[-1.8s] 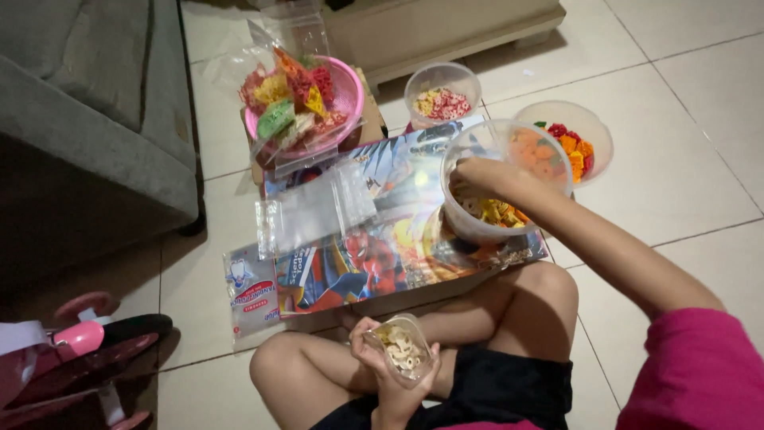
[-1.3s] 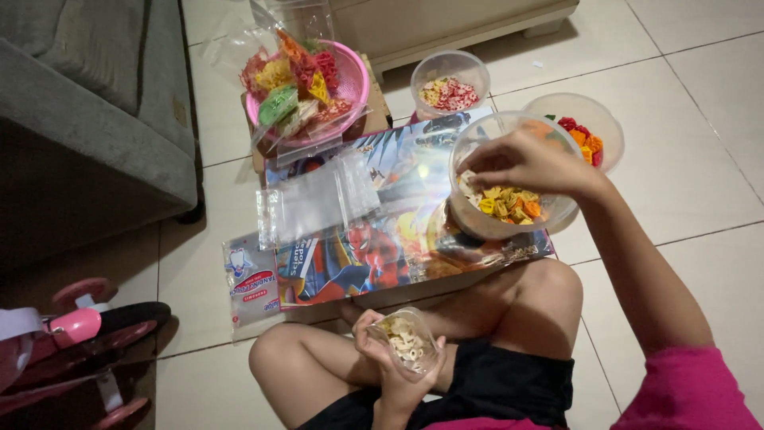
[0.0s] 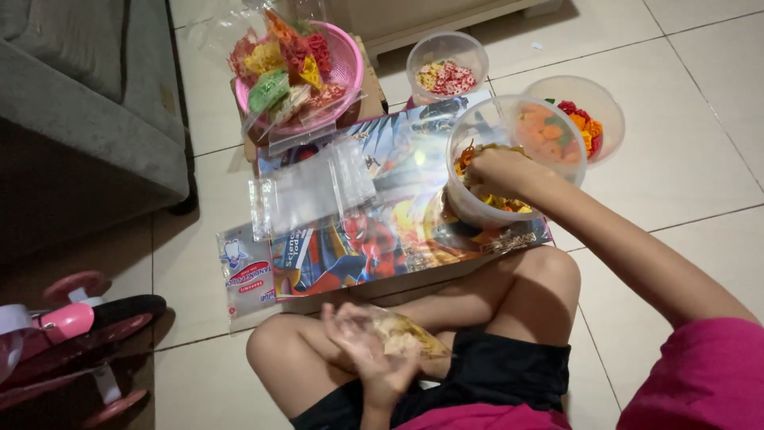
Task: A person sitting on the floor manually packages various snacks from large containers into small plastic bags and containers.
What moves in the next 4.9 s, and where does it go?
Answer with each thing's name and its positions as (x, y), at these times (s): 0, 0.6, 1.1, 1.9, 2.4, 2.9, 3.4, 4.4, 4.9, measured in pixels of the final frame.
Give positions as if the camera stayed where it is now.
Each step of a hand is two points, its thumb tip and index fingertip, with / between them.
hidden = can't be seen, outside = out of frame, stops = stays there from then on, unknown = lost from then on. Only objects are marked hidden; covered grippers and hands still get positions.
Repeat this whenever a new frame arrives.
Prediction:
clear zip bag of white ring snacks: (403, 336) (403, 340) (407, 342) (395, 295) (404, 294) (405, 309) (404, 310) (426, 330) (410, 332)
left hand: (412, 344)/(331, 304) (444, 341)/(359, 319) (451, 339)/(368, 318) (400, 326)/(388, 316) (400, 323)/(397, 310) (402, 336)/(385, 302) (410, 348)/(390, 332) (409, 354)/(405, 311) (418, 349)/(404, 308)
right hand: (481, 191)/(481, 189) (482, 188)/(474, 183) (424, 364)/(402, 328) (419, 325)/(410, 264) (427, 344)/(413, 278) (472, 314)/(452, 242) (489, 158)/(476, 157) (479, 161)/(458, 135) (459, 329)/(439, 319)

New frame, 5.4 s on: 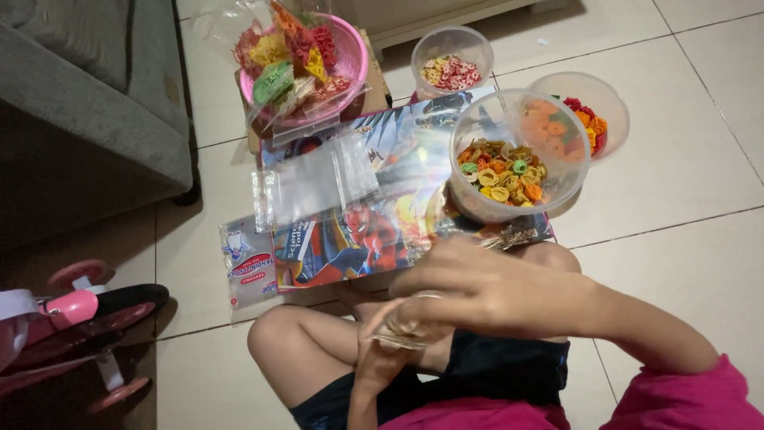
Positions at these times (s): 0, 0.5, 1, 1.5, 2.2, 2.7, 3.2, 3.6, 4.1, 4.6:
clear zip bag of white ring snacks: (408, 325) (390, 295) (410, 293) (397, 307) (389, 304) (408, 310) (396, 301) (403, 282) (411, 288) (414, 304)
left hand: (421, 342)/(403, 306) (417, 334)/(390, 298) (410, 317)/(398, 285) (385, 327)/(372, 294) (383, 325)/(366, 293) (403, 327)/(389, 294) (395, 323)/(380, 295) (386, 303)/(382, 284) (388, 291)/(390, 277) (383, 300)/(382, 289)
right hand: (438, 330)/(404, 309) (429, 308)/(424, 275) (427, 304)/(429, 289) (500, 158)/(490, 140) (501, 149)/(495, 145) (472, 306)/(452, 293) (431, 328)/(430, 239) (425, 302)/(421, 253) (443, 282)/(428, 258) (444, 283)/(439, 273)

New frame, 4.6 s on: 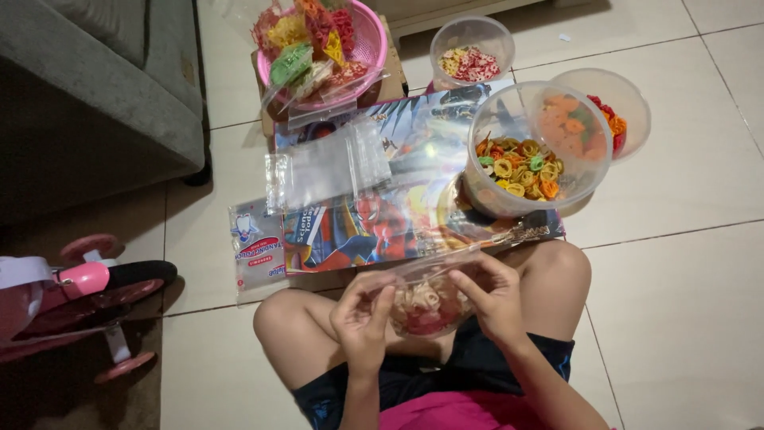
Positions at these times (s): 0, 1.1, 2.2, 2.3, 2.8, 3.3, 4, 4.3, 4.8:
clear zip bag of white ring snacks: (424, 296) (423, 307) (423, 315) (422, 314) (427, 310) (431, 307) (432, 306) (429, 303) (423, 296)
left hand: (393, 291)/(392, 280) (397, 314)/(388, 303) (417, 317)/(410, 303) (419, 316)/(413, 304) (425, 310)/(423, 298) (429, 314)/(422, 296) (420, 317)/(399, 308) (416, 313)/(404, 306) (393, 303)/(383, 300)
right hand: (454, 277)/(450, 267) (459, 300)/(464, 287) (439, 314)/(439, 300) (442, 315)/(441, 302) (445, 306)/(449, 292) (455, 304)/(456, 299) (446, 308)/(451, 298) (449, 306)/(454, 296) (454, 289)/(460, 282)

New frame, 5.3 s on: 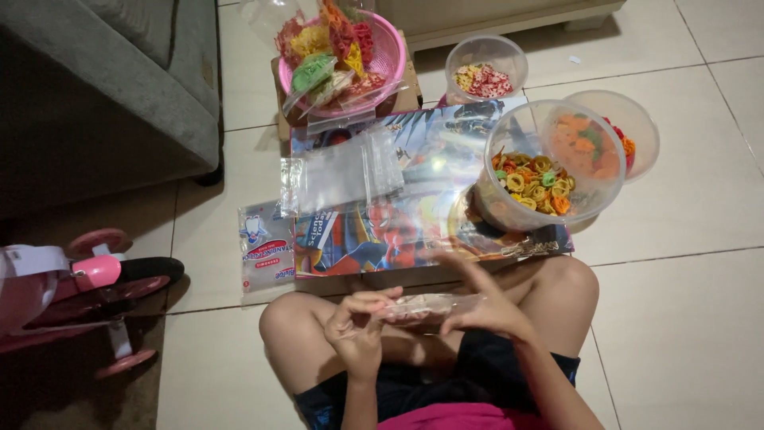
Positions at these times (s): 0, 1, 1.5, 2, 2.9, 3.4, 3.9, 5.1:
clear zip bag of white ring snacks: (420, 309) (363, 39) stops
empty clear zip bag: hidden hidden hidden hidden (349, 172) (430, 285) (444, 297) (442, 300)
left hand: (389, 310)/(378, 308) (319, 328)/(318, 311) (322, 328)/(327, 322) (340, 318)/(348, 310) (350, 326)/(353, 312) (446, 341)/(394, 272) (469, 330)/(423, 253) (461, 318)/(429, 256)
right hand: (441, 334)/(431, 265) (368, 49)/(368, 38) (394, 78)/(393, 74) (390, 207)/(373, 181) (395, 156)/(393, 154) (421, 285)/(450, 283) (451, 295)/(455, 276) (528, 187)/(508, 176)

